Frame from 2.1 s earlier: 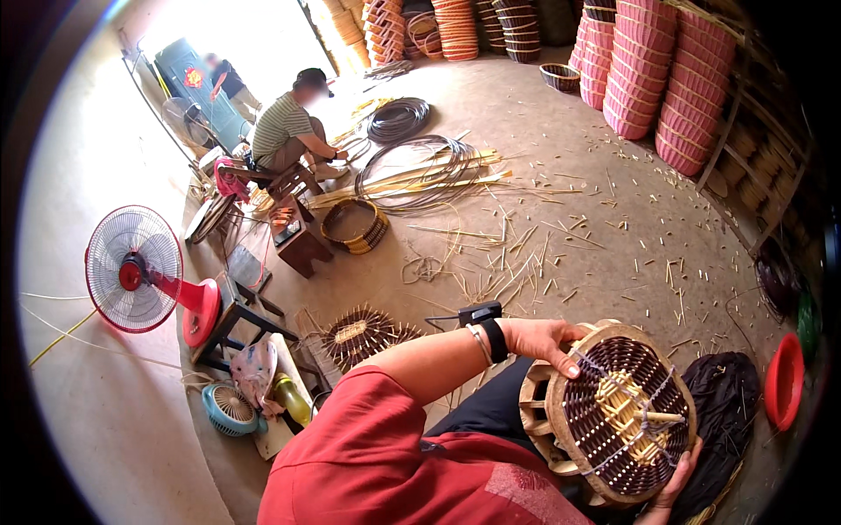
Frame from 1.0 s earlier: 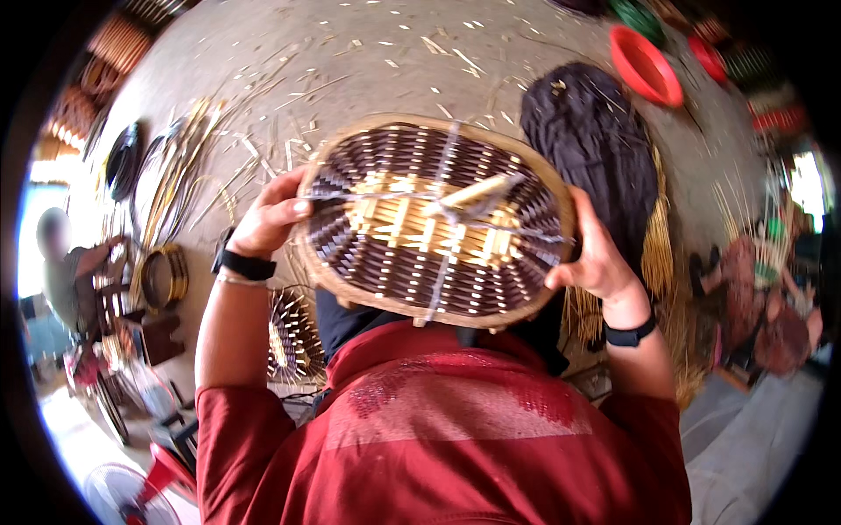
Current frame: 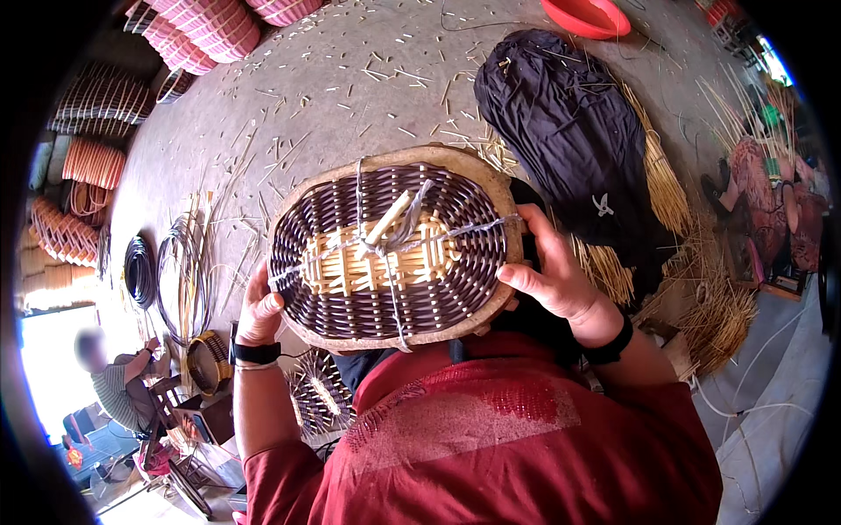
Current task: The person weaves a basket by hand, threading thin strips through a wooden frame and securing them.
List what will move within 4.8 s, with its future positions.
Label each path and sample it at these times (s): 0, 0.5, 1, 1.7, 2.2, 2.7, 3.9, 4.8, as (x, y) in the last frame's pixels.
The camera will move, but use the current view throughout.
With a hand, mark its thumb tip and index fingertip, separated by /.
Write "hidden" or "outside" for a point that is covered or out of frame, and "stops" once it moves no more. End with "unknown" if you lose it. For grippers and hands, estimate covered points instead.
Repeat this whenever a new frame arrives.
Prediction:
oval woven basket base on wooden frame: (392, 249) (390, 242) (378, 226) (372, 232) (381, 229) (416, 215) (480, 202) (476, 203)
left hand: (287, 315)/(298, 263) (286, 304)/(301, 257) (269, 270)/(260, 240) (434, 272)/(454, 223) (452, 260)/(467, 212) (287, 228)/(298, 226) (434, 262)/(458, 257) (383, 258)/(401, 252)
right hand: (509, 283)/(510, 226) (498, 255)/(502, 216) (475, 256)/(484, 204) (462, 275)/(482, 227) (469, 266)/(500, 224) (542, 226)/(550, 188) (480, 289)/(472, 229) (485, 280)/(468, 232)

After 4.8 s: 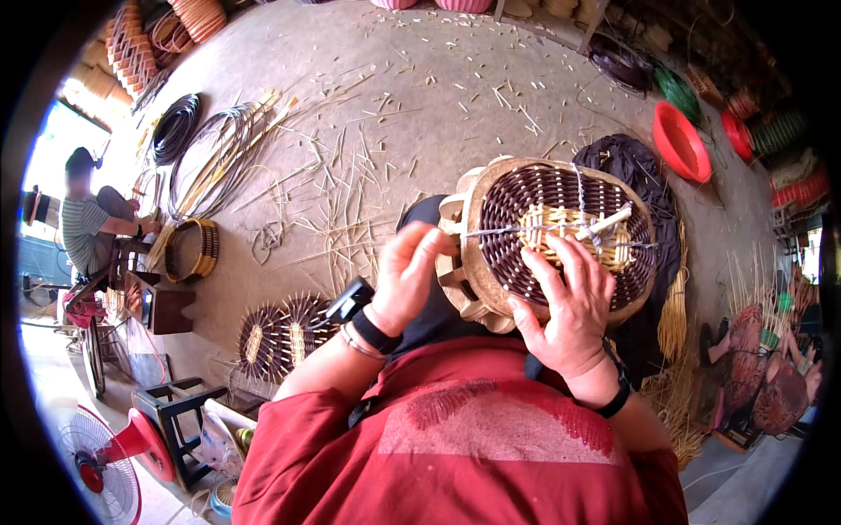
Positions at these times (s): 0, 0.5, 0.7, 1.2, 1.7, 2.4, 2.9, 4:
oval woven basket base on wooden frame: (555, 244) (541, 248) (533, 243) (514, 234) (476, 229) (500, 253) (499, 263) (500, 255)
left hand: (452, 247)/(464, 251) (449, 255)/(462, 203) (428, 251)/(439, 203) (395, 231)/(405, 186) (515, 214)/(510, 170) (473, 219)/(471, 176) (458, 227)/(457, 181) (441, 166)/(452, 146)
right hand: (526, 311)/(538, 262) (493, 326)/(505, 271) (477, 327)/(487, 272) (615, 266)/(626, 241) (543, 299)/(583, 261) (582, 307)/(625, 255) (553, 375)/(604, 266) (556, 359)/(605, 269)

